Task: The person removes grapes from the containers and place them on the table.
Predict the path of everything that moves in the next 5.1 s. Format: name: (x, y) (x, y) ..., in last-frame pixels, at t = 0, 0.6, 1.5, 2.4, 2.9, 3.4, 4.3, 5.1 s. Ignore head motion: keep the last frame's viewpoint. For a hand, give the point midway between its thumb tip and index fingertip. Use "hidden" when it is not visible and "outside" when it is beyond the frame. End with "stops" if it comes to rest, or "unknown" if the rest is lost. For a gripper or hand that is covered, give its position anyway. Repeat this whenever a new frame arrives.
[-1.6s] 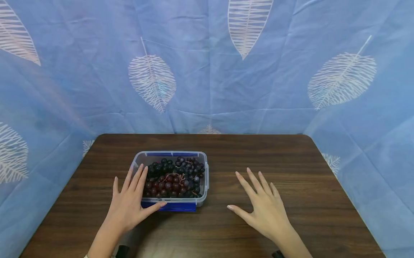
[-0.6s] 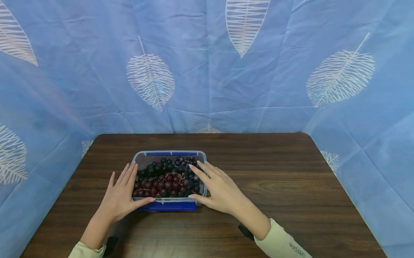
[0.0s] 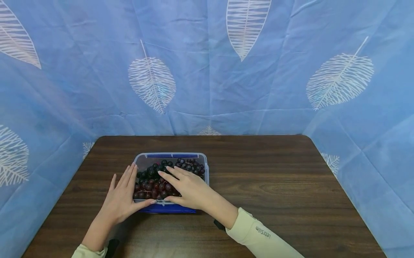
dark red grape bunch: (155, 189) (154, 190) (156, 184) (185, 154) (205, 143) (218, 140) (226, 145) (230, 152)
right hand: (167, 186) (164, 190) (167, 177) (195, 147) (213, 137) (227, 136) (234, 143) (238, 153)

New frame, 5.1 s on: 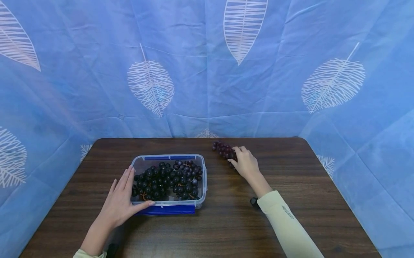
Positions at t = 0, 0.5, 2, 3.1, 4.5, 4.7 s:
dark red grape bunch: (228, 153) (236, 156) stops
right hand: (235, 154) (227, 152) (174, 168) (169, 180) (158, 173) (158, 174)

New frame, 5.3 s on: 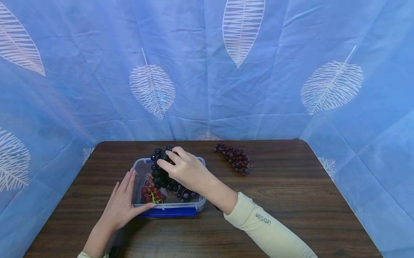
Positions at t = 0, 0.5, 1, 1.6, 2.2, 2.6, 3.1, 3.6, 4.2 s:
large green-black grape bunch: (168, 171) (180, 170) (192, 164) (217, 163) (239, 167) (255, 165) (271, 160) (280, 156) (280, 148)
right hand: (167, 166) (178, 162) (194, 155) (220, 152) (244, 155) (262, 151) (276, 143) (286, 138) (287, 129)

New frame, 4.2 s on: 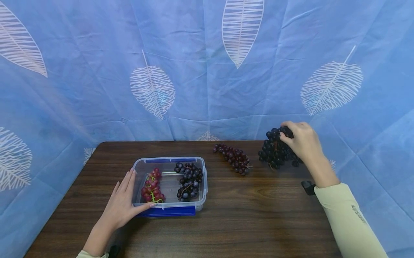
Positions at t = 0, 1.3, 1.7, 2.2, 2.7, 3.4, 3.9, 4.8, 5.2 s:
large green-black grape bunch: (279, 148) (277, 149) (279, 151) (281, 154) (286, 156) (291, 159) stops
right hand: (286, 129) (288, 138) (289, 148) (290, 156) (296, 159) (272, 159) (247, 161) (196, 173) (188, 182)

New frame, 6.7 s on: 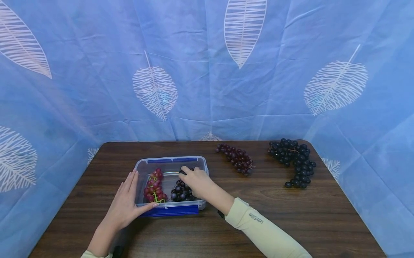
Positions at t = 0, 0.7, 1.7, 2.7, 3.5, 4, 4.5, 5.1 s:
dusky purple grape bunch: (185, 186) (180, 184) (183, 175) (214, 159) (239, 172) (237, 184) (239, 190) (238, 192)
right hand: (191, 183) (185, 183) (188, 172) (224, 158) (250, 170) (247, 182) (248, 190) (246, 194)

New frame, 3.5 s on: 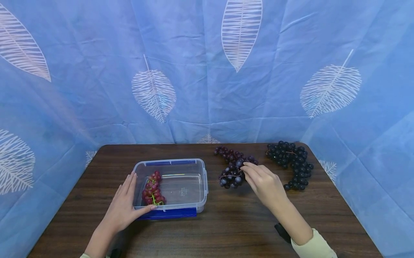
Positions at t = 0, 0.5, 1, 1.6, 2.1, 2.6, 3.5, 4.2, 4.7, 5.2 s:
dusky purple grape bunch: (237, 173) (235, 185) (238, 192) (237, 194) stops
right hand: (248, 172) (246, 183) (246, 192) (245, 196) (234, 191) (207, 187) (166, 191) (152, 193) stops

